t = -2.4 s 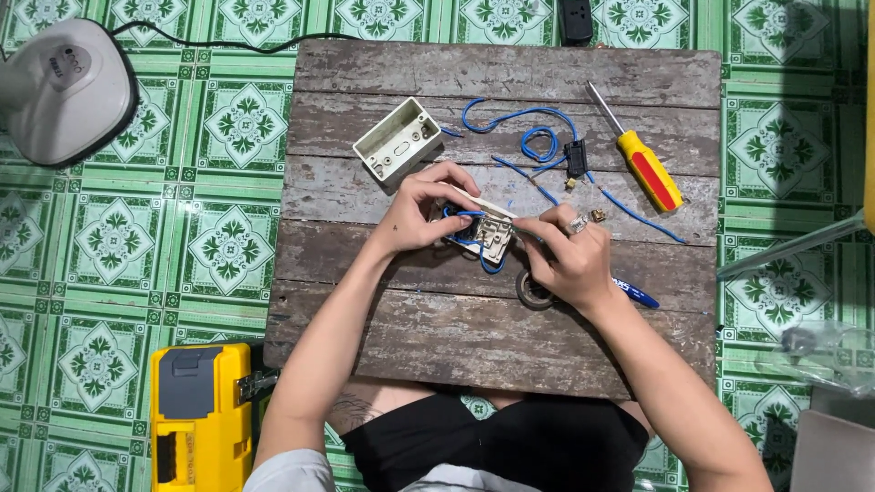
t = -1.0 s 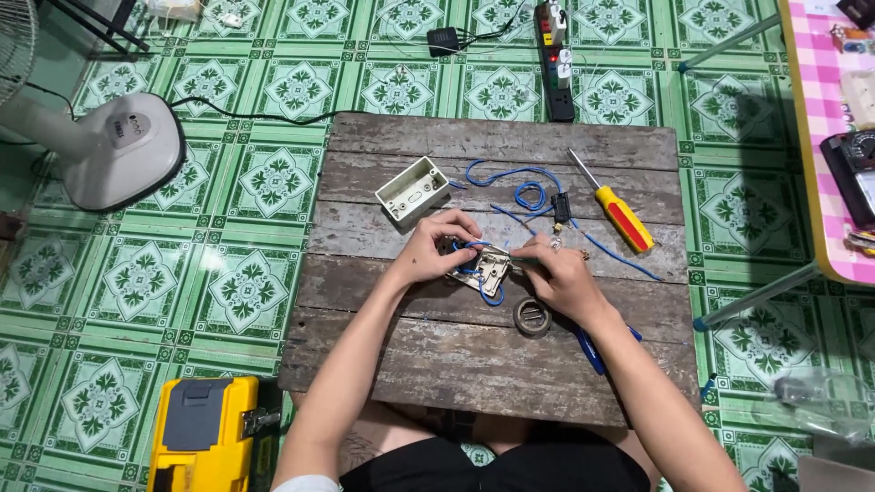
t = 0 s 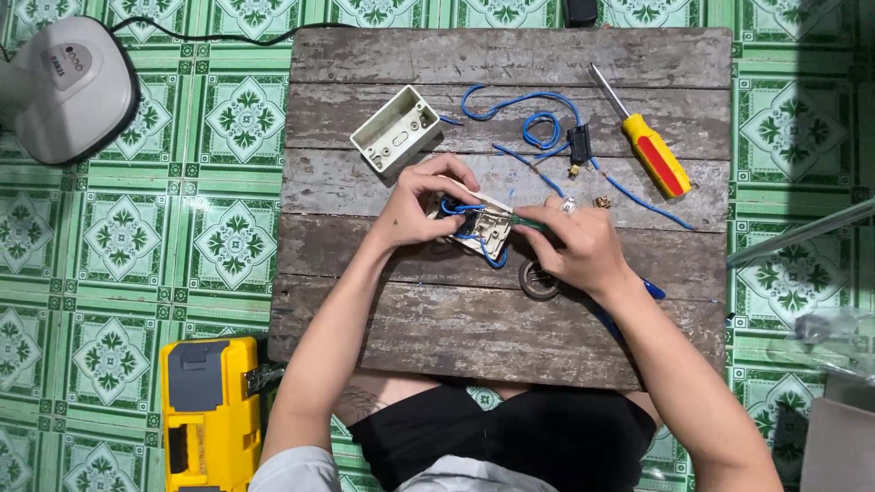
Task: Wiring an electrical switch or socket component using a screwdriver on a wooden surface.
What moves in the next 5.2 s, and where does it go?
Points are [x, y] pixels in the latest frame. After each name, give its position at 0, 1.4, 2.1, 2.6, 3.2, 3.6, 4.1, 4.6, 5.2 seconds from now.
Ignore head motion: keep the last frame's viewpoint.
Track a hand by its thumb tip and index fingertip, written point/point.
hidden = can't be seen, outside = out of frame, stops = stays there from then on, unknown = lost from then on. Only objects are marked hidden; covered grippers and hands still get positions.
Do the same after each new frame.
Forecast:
white socket faceplate with blue wires: [477, 224] [477, 235] [476, 235] [476, 212] [473, 214] [474, 214] [479, 215] [481, 209] [477, 202]
small green screwdriver: [522, 220] [523, 227] [529, 224] [560, 197] stops
left hand: [467, 220]/[475, 205] [467, 226]/[473, 216] [467, 221]/[472, 217] [468, 201]/[470, 192] [466, 201]/[468, 169] [467, 199]/[472, 173] [488, 215]/[483, 175] [484, 223]/[486, 175] [479, 227]/[480, 172]
right hand: [524, 225]/[518, 216] [519, 234]/[518, 220] [516, 230]/[513, 222] [549, 202]/[558, 199] [546, 204]/[552, 194] [504, 233]/[498, 210] [504, 237]/[504, 220] [568, 191]/[568, 197] [577, 172]/[589, 146]

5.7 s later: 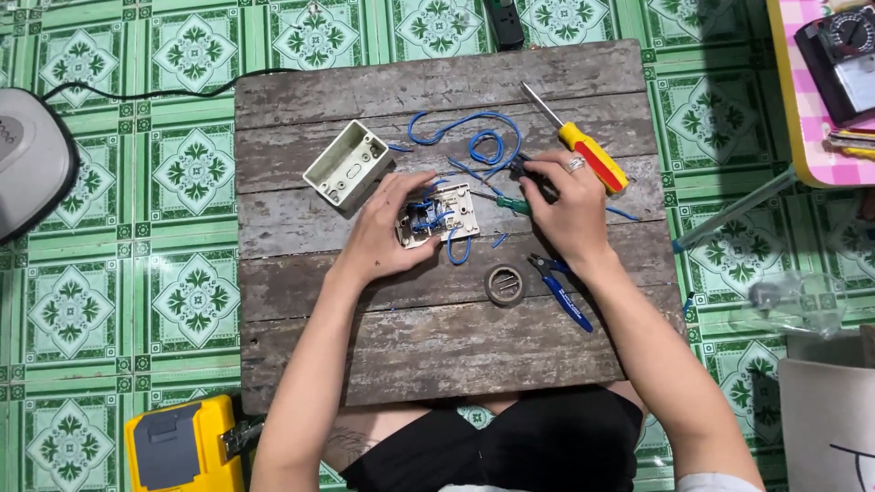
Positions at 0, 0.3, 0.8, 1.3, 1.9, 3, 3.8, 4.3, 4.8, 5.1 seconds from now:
black switch module: [521, 167] [567, 155] [594, 142] [553, 163] [514, 201] [505, 208] [584, 137] [511, 190] [504, 204] [503, 208]
small brass terminal: [528, 190] [528, 190] [537, 195] [518, 182] [488, 192] [496, 201] hidden hidden hidden hidden
small brass terminal: [551, 207] [551, 207] [551, 207] [551, 207] hidden hidden hidden [493, 196] [488, 210] [490, 200]
left hand: [442, 241]/[438, 178] [439, 239]/[440, 174] [528, 196]/[532, 194] [509, 184]/[518, 173] [486, 195]/[483, 175] [494, 204]/[490, 187] [545, 196]/[552, 186] [492, 201]/[484, 182] [497, 219]/[486, 203] [495, 203]/[492, 192]
right hand: [525, 180]/[525, 167] [574, 163]/[567, 138] [596, 161]/[585, 146] [565, 172]/[575, 148] [516, 207]/[514, 172] [510, 213]/[512, 184] [602, 143]/[607, 119] [525, 201]/[533, 167] [517, 210]/[518, 180] [514, 214]/[515, 182]

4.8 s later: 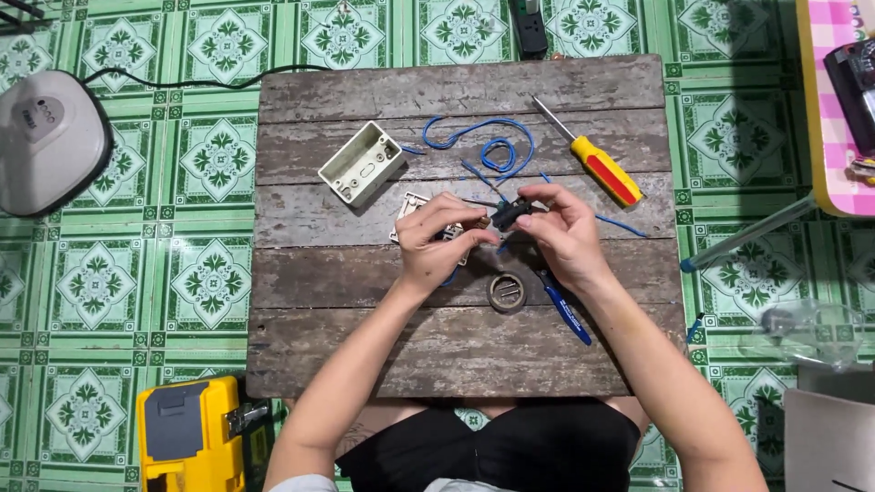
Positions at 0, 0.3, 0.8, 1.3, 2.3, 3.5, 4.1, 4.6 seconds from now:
white socket faceplate with blue wires: [431, 228] [431, 228] [431, 228] [431, 228] [431, 228] [435, 244] [450, 220] [460, 206]
black switch module: [510, 215] [508, 218] [507, 222] [506, 217] [506, 214] [528, 196] [524, 202] [523, 203]
left hand: [498, 230]/[488, 213] [496, 214]/[494, 202] [498, 220]/[497, 219] [496, 220]/[492, 218] [507, 227]/[505, 217] [417, 272]/[440, 217] [446, 256]/[447, 187] [465, 235]/[451, 182]
right hand: [521, 222]/[525, 192] [518, 225]/[521, 194] [516, 223]/[515, 195] [508, 221]/[511, 190] [502, 219]/[509, 189] [532, 213]/[534, 173] stops

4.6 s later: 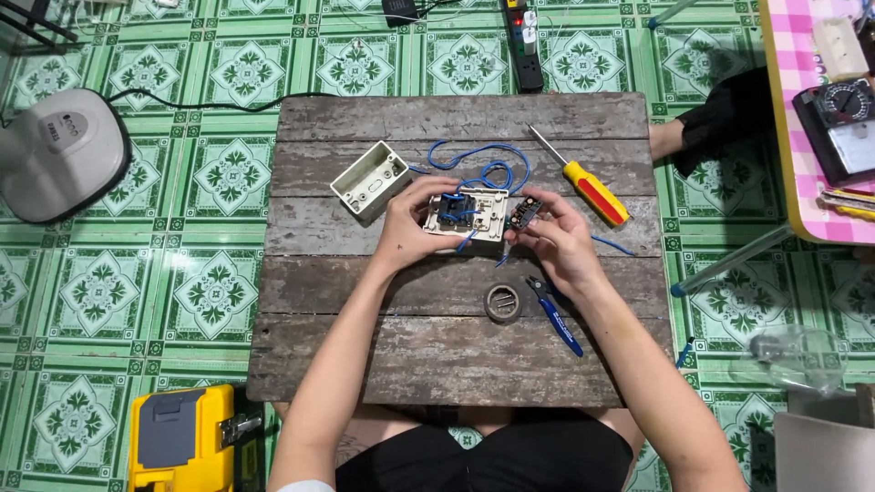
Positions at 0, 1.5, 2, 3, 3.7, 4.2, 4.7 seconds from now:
white socket faceplate with blue wires: [466, 215] [452, 198] [449, 201] [446, 196] [440, 203] [454, 207] [465, 207]
left hand: [470, 241]/[459, 191] [468, 229]/[443, 166] [472, 239]/[444, 170] [471, 237]/[435, 167] [441, 230]/[420, 156] [433, 206]/[442, 157] [437, 193]/[452, 181]
right hand: [533, 223]/[529, 191] [526, 227]/[522, 195] [526, 227]/[520, 195] [524, 229]/[518, 199] [530, 229]/[523, 197] [534, 224]/[532, 197] [517, 233]/[523, 206]

